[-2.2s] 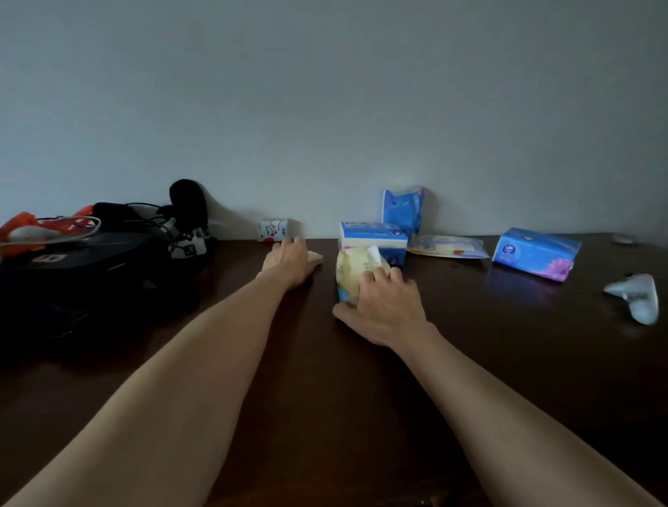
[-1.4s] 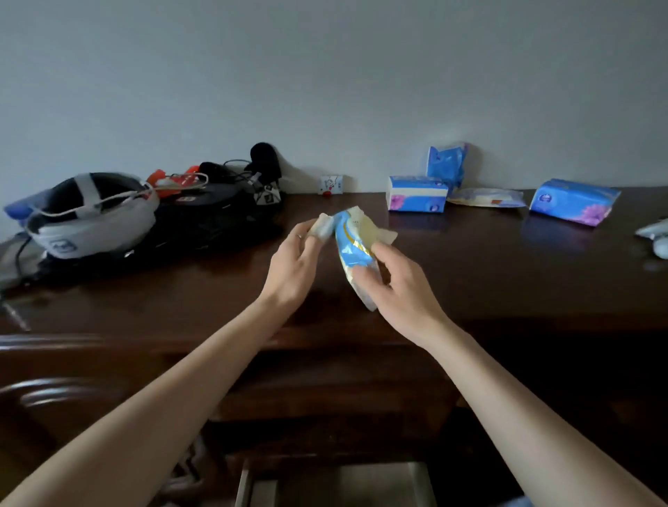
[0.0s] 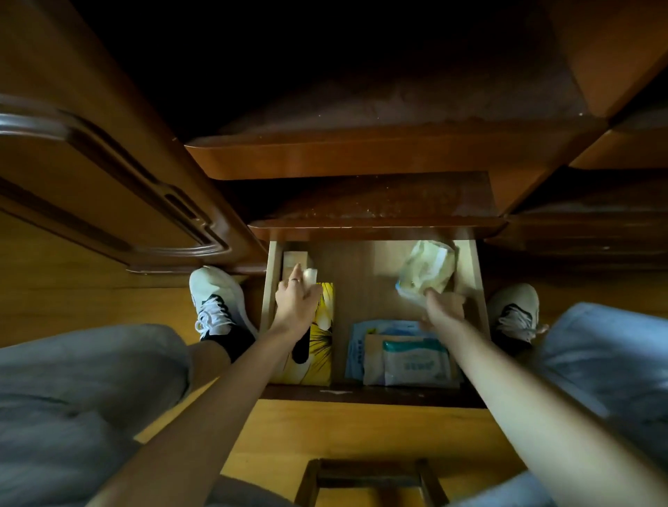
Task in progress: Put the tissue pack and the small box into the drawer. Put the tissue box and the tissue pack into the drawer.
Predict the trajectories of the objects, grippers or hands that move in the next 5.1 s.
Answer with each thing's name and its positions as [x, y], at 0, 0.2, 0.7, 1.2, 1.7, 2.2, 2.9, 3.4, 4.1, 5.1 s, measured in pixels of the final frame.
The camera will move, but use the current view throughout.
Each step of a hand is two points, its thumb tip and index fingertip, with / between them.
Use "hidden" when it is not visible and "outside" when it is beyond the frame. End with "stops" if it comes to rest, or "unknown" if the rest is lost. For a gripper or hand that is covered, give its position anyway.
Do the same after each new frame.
small beige pocket tissue pack: [309, 277] [324, 276] [327, 263] [317, 269] [328, 282] stops
left hand: [316, 286]/[298, 267] [339, 287]/[303, 254] [276, 294]/[268, 269] [259, 297]/[266, 268] [312, 288]/[319, 260] unknown
right hand: [425, 291]/[438, 301] [369, 280]/[383, 287] [340, 258]/[345, 249] [337, 268]/[336, 261] [402, 268]/[392, 262] outside outside outside outside outside

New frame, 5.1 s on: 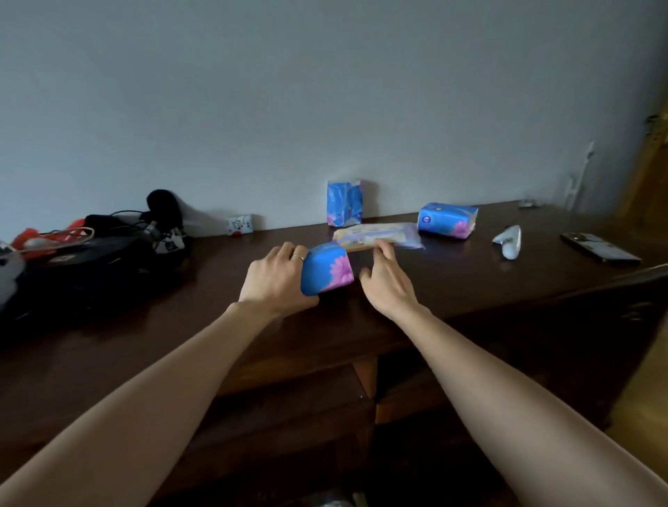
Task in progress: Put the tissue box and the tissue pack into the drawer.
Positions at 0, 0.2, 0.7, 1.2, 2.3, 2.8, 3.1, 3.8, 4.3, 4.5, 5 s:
blue tissue pack with pink flower: [324, 269] [307, 300] outside outside outside outside outside outside outside outside outside
flat lavender and orange wipes pack: [378, 236] [393, 242] [361, 494] outside outside outside outside outside outside outside outside
left hand: [315, 297]/[304, 256] [315, 339]/[280, 292] outside outside outside outside outside outside outside outside outside
right hand: [366, 268]/[378, 246] [385, 293]/[402, 264] outside outside outside outside outside outside outside outside outside

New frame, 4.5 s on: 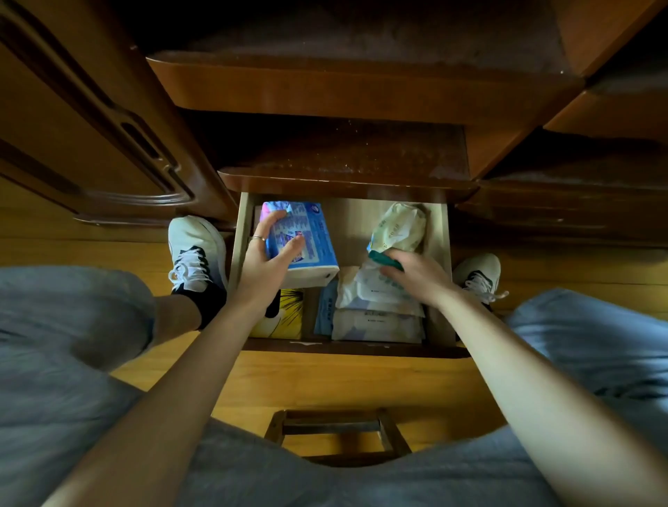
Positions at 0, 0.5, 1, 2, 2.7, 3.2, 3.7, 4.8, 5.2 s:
cream and light blue soft tissue pack: [399, 231] [399, 231] [399, 231] [399, 231] [399, 231] [399, 231] [402, 229] [403, 249] [403, 249]
blue tissue pack with pink flower: [300, 243] [303, 240] [306, 241] [343, 244] [332, 238] [326, 239] [332, 244] stops
flat lavender and orange wipes pack: [360, 292] [362, 300] [346, 313] stops
white and teal wipes pack: [384, 278] [373, 289] [382, 319] stops
left hand: [300, 234]/[288, 212] [300, 237]/[289, 215] [305, 236]/[295, 214] [300, 231]/[310, 225] [290, 287]/[285, 264] [290, 286]/[286, 262] [294, 291]/[287, 261] unknown
right hand: [381, 268]/[378, 257] [367, 291]/[368, 263] [371, 311]/[360, 289] [351, 245]/[352, 246] [337, 246]/[353, 246] [331, 247]/[347, 248] [382, 266]/[387, 261] outside outside

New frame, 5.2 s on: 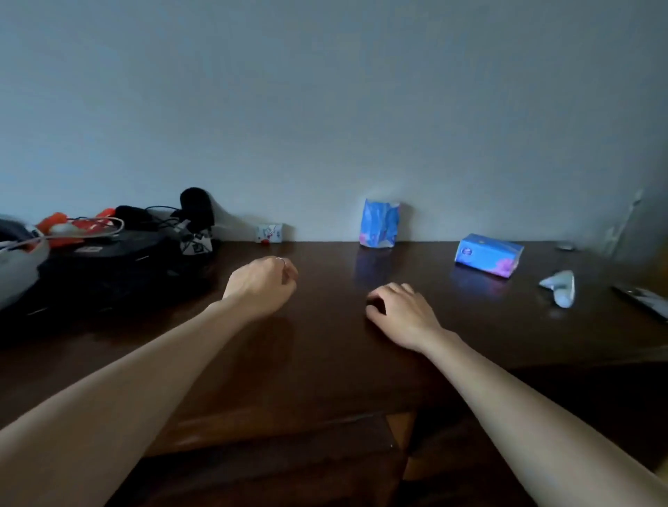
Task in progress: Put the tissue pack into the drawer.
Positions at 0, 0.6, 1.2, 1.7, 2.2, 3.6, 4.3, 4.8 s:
crumpled half-empty blue tissue pack: [380, 224] [380, 224] [384, 235] [387, 240] [387, 241] outside outside outside
blue tissue pack with pink flower: [488, 255] [486, 248] [489, 243] [473, 242] [460, 263] outside outside outside
left hand: [287, 280]/[297, 281] [378, 244]/[375, 228] [375, 239]/[366, 243] [383, 253]/[374, 258] [385, 254]/[375, 260] outside outside outside
right hand: [365, 307]/[367, 298] [448, 261]/[470, 241] [444, 262]/[465, 254] [463, 247]/[489, 222] [438, 252]/[464, 236] outside outside outside

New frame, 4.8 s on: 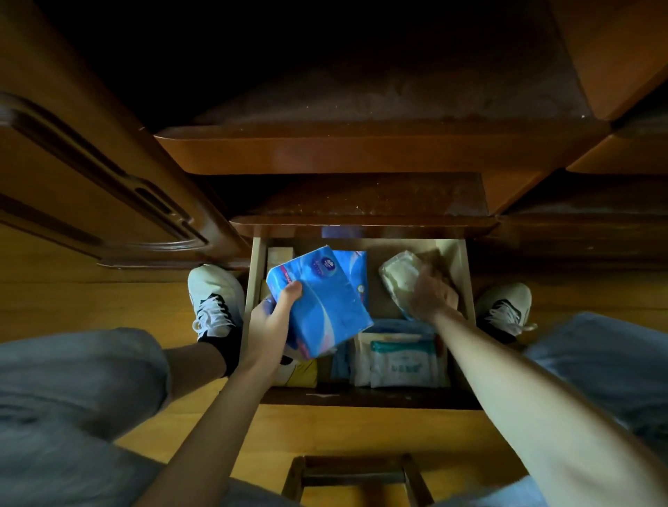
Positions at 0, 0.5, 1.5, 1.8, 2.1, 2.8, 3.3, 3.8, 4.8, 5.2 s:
cream and light blue soft tissue pack: [407, 280] [356, 296] hidden hidden hidden [304, 295] stops
blue tissue pack with pink flower: [353, 272] [353, 272] [353, 272] [353, 272] [353, 272] [337, 288] [352, 284] [370, 282] [383, 271] [383, 271]
crumpled half-empty blue tissue pack: [279, 314] [279, 308] [278, 298] [275, 297] [286, 293] [260, 299] [267, 293] [271, 293] [335, 281] [335, 280]
blue tissue pack with pink flower: [318, 301] [282, 277] [405, 274] [392, 277] [392, 280] [397, 278] [415, 279] [430, 279] stops
left hand: [298, 283]/[301, 294] [254, 267]/[262, 275] [266, 286]/[270, 284] [264, 285]/[267, 282] [275, 281]/[280, 278] [244, 291]/[247, 287] [253, 284]/[258, 280] [258, 282]/[261, 278] [277, 308]/[253, 284] [265, 311]/[254, 289]
right hand: [405, 292]/[434, 260] [365, 289]/[367, 292] [401, 270]/[407, 272] [391, 279]/[402, 282] [398, 294]/[405, 295] [337, 316]/[337, 263] [350, 317]/[356, 251] [367, 318]/[356, 257] [347, 278]/[358, 264] [348, 274]/[358, 261]

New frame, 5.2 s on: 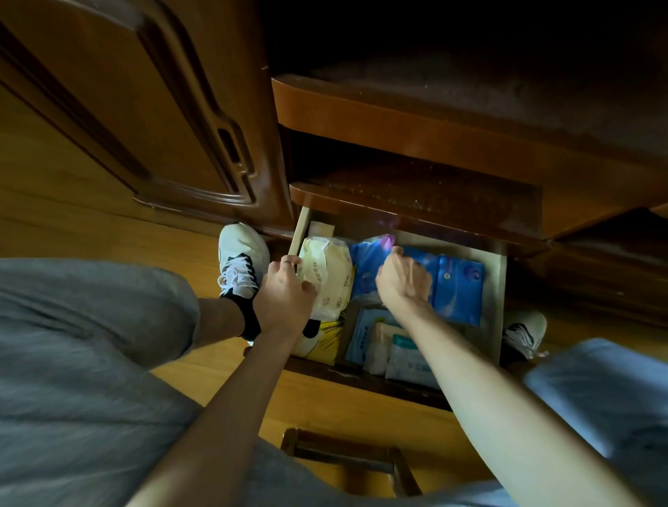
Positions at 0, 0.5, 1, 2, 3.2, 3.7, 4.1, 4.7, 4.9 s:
cream and light blue soft tissue pack: [326, 277] [326, 277] [354, 285] [367, 251] [373, 269] [378, 274] [400, 299] stops
crumpled half-empty blue tissue pack: [371, 268] [376, 270] [394, 271] [390, 261] [389, 269] [387, 270] [402, 271] stops
left hand: [304, 281]/[296, 257] [300, 276]/[298, 265] [356, 291]/[338, 292] [372, 267]/[369, 255] [362, 268]/[365, 227] [364, 282]/[374, 245] [388, 275]/[395, 243] unknown
right hand: [386, 264]/[398, 254] [380, 268]/[395, 273] [391, 274]/[401, 284] [386, 272]/[395, 255] [383, 270]/[395, 228] [381, 275]/[393, 244] [398, 276]/[417, 240] outside outside

